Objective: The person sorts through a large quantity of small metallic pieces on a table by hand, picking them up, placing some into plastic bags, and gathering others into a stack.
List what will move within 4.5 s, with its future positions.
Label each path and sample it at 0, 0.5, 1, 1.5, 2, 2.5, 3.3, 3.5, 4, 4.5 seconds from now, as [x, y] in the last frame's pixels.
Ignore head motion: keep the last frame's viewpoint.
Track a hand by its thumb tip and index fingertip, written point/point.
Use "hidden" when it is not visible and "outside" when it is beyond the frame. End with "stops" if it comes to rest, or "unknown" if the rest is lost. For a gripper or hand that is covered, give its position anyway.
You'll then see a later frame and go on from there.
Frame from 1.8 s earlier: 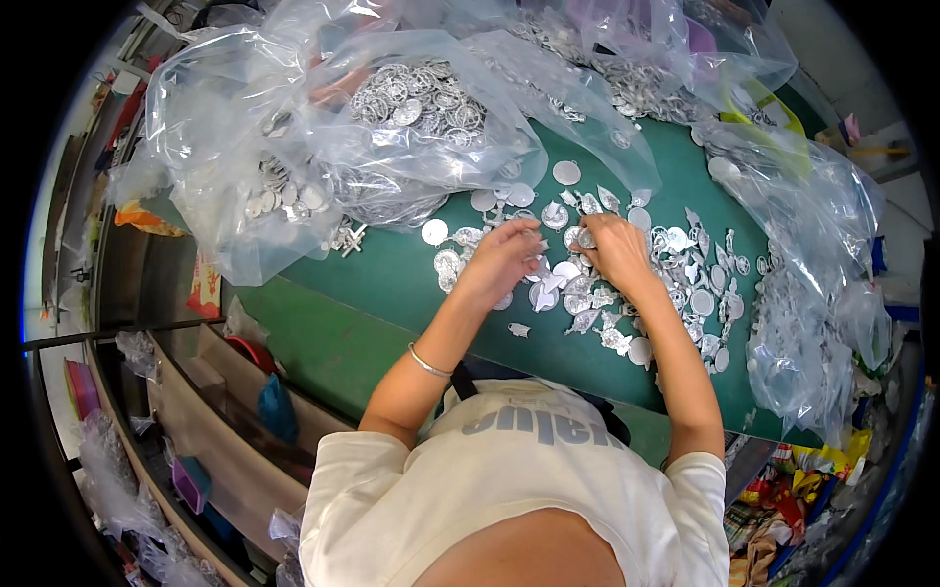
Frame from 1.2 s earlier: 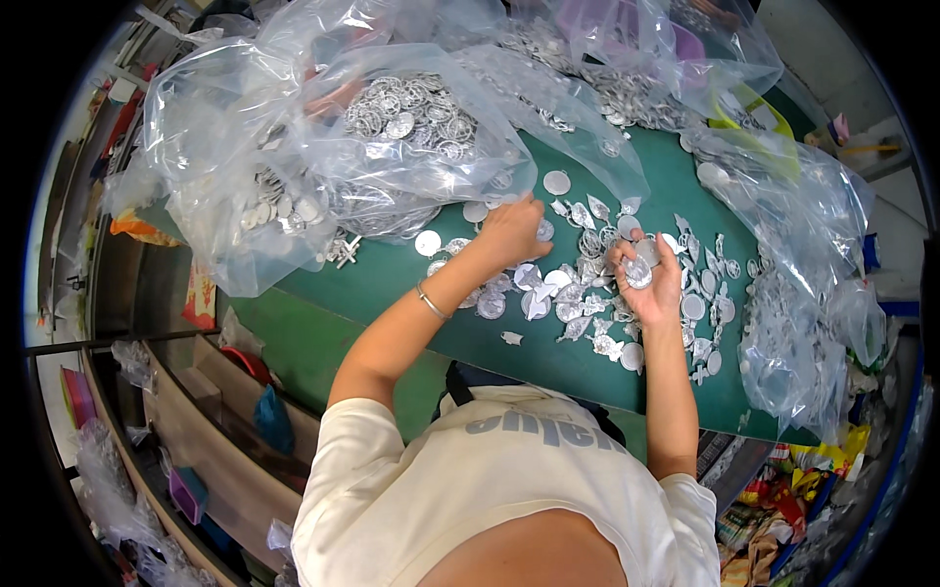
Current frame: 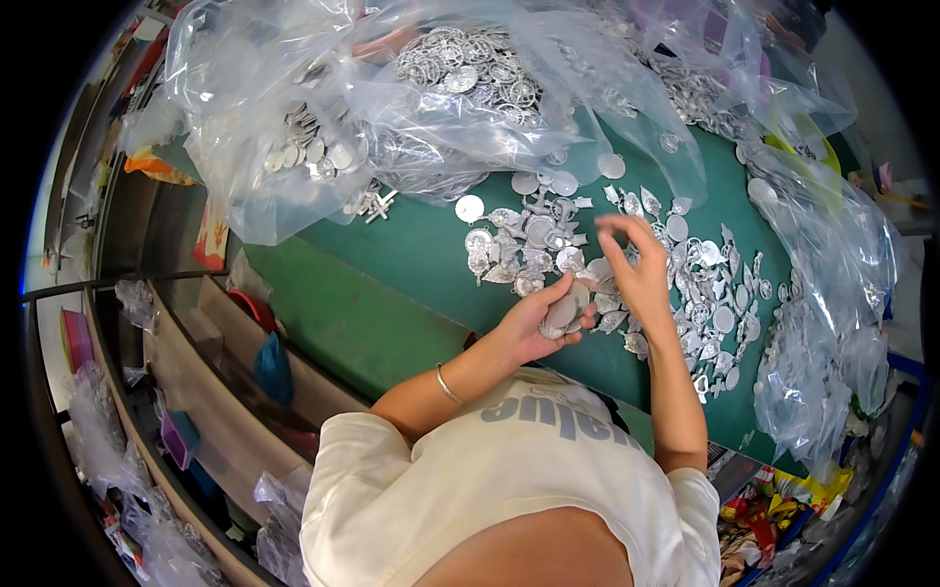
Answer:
stack of round silver medallions: [564, 310] [495, 304] [472, 267] [450, 232] [487, 280] [524, 331] [583, 298] [622, 296] hidden hidden
left hand: [561, 278]/[588, 287] [502, 265]/[509, 280] [489, 255]/[472, 230] [476, 227]/[471, 226] [492, 269]/[505, 274] [547, 297]/[561, 309] [576, 301]/[606, 276] [608, 278]/[647, 260] [643, 258]/[671, 255] [631, 272]/[649, 276]
right hand: [585, 255]/[589, 227] [569, 255]/[577, 223] [570, 200]/[580, 174] [589, 208]/[584, 205] [576, 264]/[580, 242] [588, 253]/[591, 229] [655, 313]/[668, 292] [624, 316]/[645, 286] [675, 304]/[702, 282] [718, 309]/[732, 299]

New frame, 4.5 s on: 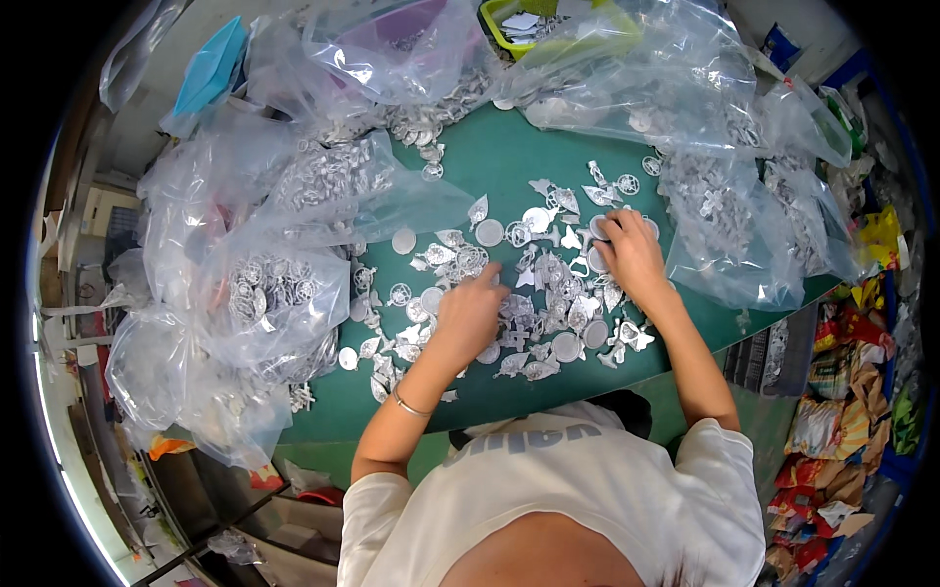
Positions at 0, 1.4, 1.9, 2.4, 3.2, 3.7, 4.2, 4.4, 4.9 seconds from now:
stack of round silver medallions: hidden [510, 393] [512, 401] [476, 372] [465, 236] [240, 309] [233, 365] [239, 369] [228, 395]
left hand: [487, 301]/[507, 287] [518, 356]/[540, 354] [516, 366]/[524, 353] [474, 330]/[475, 319] [451, 196]/[460, 188] [212, 302]/[211, 278] [206, 368]/[190, 348] [216, 376]/[203, 362] [204, 409]/[209, 386]
right hand: [599, 245]/[602, 224] [558, 366]/[572, 359] [605, 306]/[618, 282] [582, 296]/[581, 282] [580, 208]/[586, 185] [590, 196]/[592, 182] [598, 185]/[600, 174] [596, 183]/[601, 172] [603, 177]/[606, 168]

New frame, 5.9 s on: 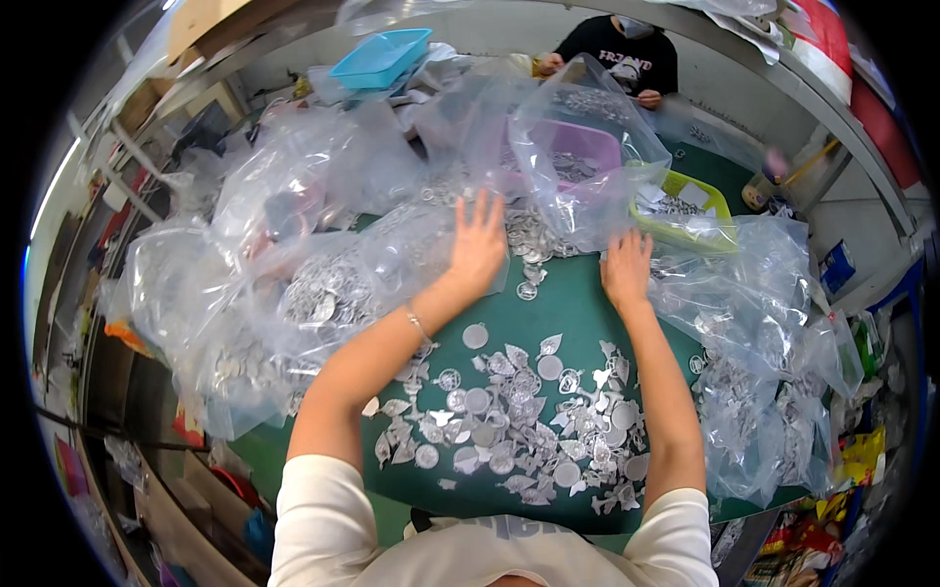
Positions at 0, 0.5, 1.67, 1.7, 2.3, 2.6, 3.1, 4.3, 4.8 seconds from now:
clear plastic bag of flat metal discs: [690, 276] [671, 278] [804, 279] [805, 280] [807, 290] [799, 303] [707, 272] [694, 276] [694, 276]
left hand: [494, 248]/[503, 228] [595, 319]/[611, 306] [708, 329]/[719, 316] [704, 334]/[717, 324] [709, 351]/[725, 348] [652, 386]/[670, 382] [628, 335]/[640, 316] [580, 389]/[593, 362] [495, 454]/[523, 445]
right hand: [605, 267]/[617, 234] [704, 305]/[708, 296] [854, 254]/[847, 259] [852, 257]/[845, 262] [865, 279]/[857, 279] [845, 270]/[838, 273] [750, 249]/[748, 248] [618, 379]/[638, 361] [566, 464]/[568, 447]

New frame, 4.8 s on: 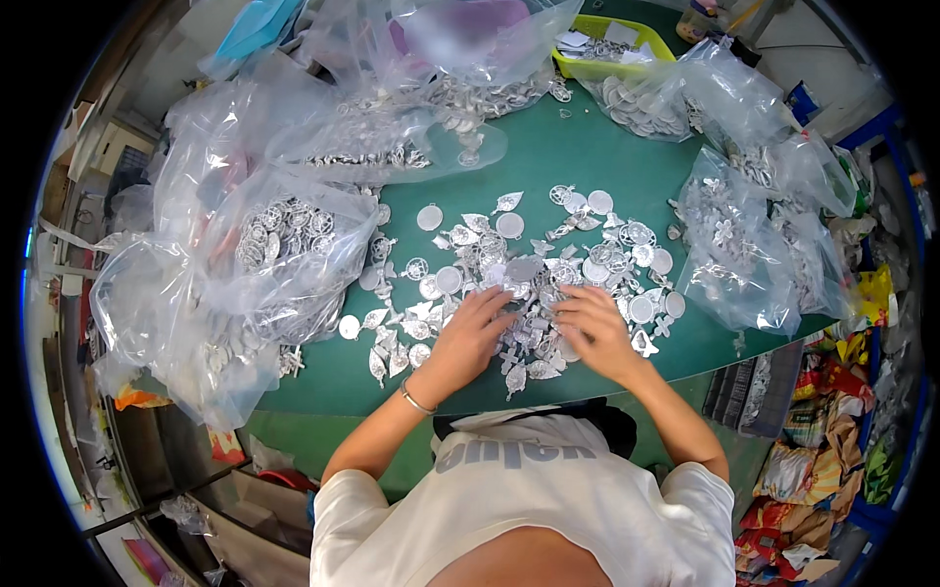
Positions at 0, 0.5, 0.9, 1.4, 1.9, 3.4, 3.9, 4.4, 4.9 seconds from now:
handful of small metal charms: hidden [618, 220] [582, 284] [619, 272] [567, 309] hidden hidden [585, 248] [586, 268]
left hand: [489, 335]/[514, 316] [505, 318]/[521, 293] [532, 320]/[531, 297] [489, 290]/[486, 277] [508, 317]/[528, 312] [484, 303]/[478, 269] [523, 327]/[545, 330] [510, 349]/[522, 334] [457, 269]/[446, 264]
right hand: [566, 324]/[562, 305] [607, 225]/[606, 217] [576, 289]/[568, 278] [607, 276]/[605, 262] [558, 304]/[555, 300] [584, 272]/[596, 258] [558, 297]/[553, 271] [581, 251]/[572, 243] [583, 281]/[590, 265]

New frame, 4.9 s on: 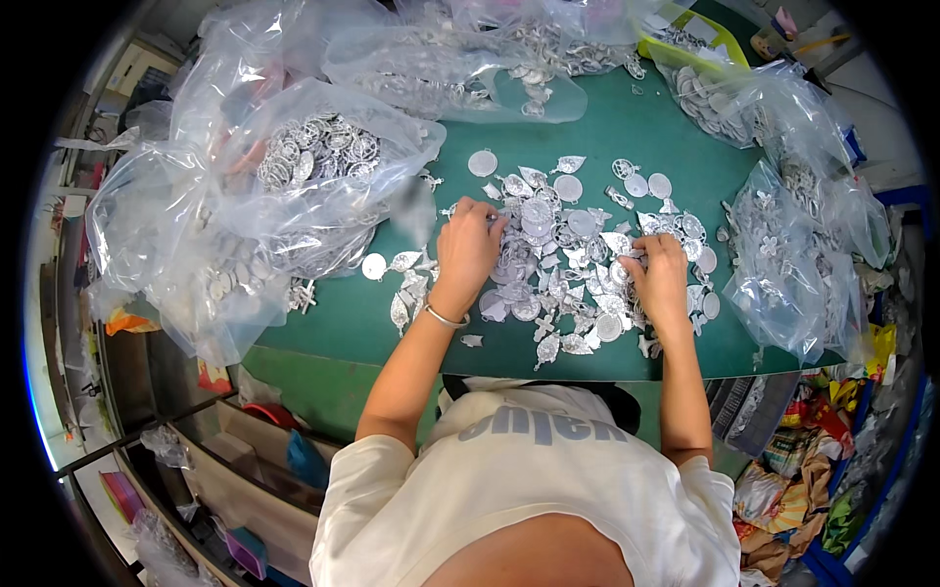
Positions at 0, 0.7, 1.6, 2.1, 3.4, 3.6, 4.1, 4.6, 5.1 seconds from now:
handful of small metal charms: [640, 250] [637, 280] [747, 349] hidden hidden hidden hidden hidden hidden
bunch of openwork ring pendants: hidden hidden hidden hidden hidden [504, 264] [556, 311] [576, 324] hidden
left hand: [503, 222]/[491, 215] [534, 278]/[536, 281] [593, 258]/[601, 236] [598, 251]/[600, 233] [526, 259]/[534, 248] [522, 260]/[524, 240] [567, 292]/[581, 289] [566, 281]/[600, 291] [536, 259]/[564, 235]
right hand: [628, 261]/[639, 247] [640, 252]/[626, 262] [764, 331]/[758, 321] [767, 293]/[777, 282] [670, 276]/[675, 266] [666, 276]/[674, 267] [653, 274]/[668, 275] [603, 301]/[605, 289] [603, 313]/[621, 294]

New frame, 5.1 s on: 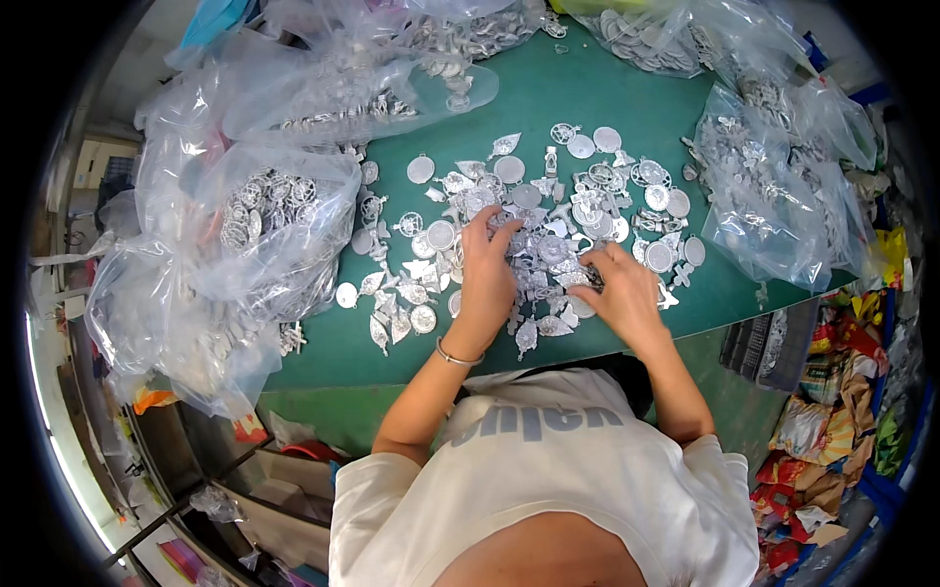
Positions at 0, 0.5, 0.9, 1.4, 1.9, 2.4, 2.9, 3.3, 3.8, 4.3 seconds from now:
bunch of openwork ring pendants: hidden hidden hidden [508, 237] [564, 258] [554, 246] [593, 246] [592, 261] [588, 255] [583, 248]
left hand: [494, 250]/[514, 219] [538, 275]/[550, 241] [522, 272]/[548, 233] [524, 244]/[518, 219] [550, 218]/[577, 225] [560, 214]/[577, 219] [604, 217]/[620, 221] [603, 240]/[614, 233] [625, 199]/[615, 173] [588, 218]/[599, 221]
right hand: [578, 287]/[592, 263] [602, 247]/[605, 236] [623, 206]/[625, 199] [593, 182]/[609, 161] [579, 231]/[575, 215] [622, 184]/[635, 175] [648, 181]/[657, 162] [654, 196]/[664, 181] [670, 187]/[666, 175] [606, 199]/[604, 181]

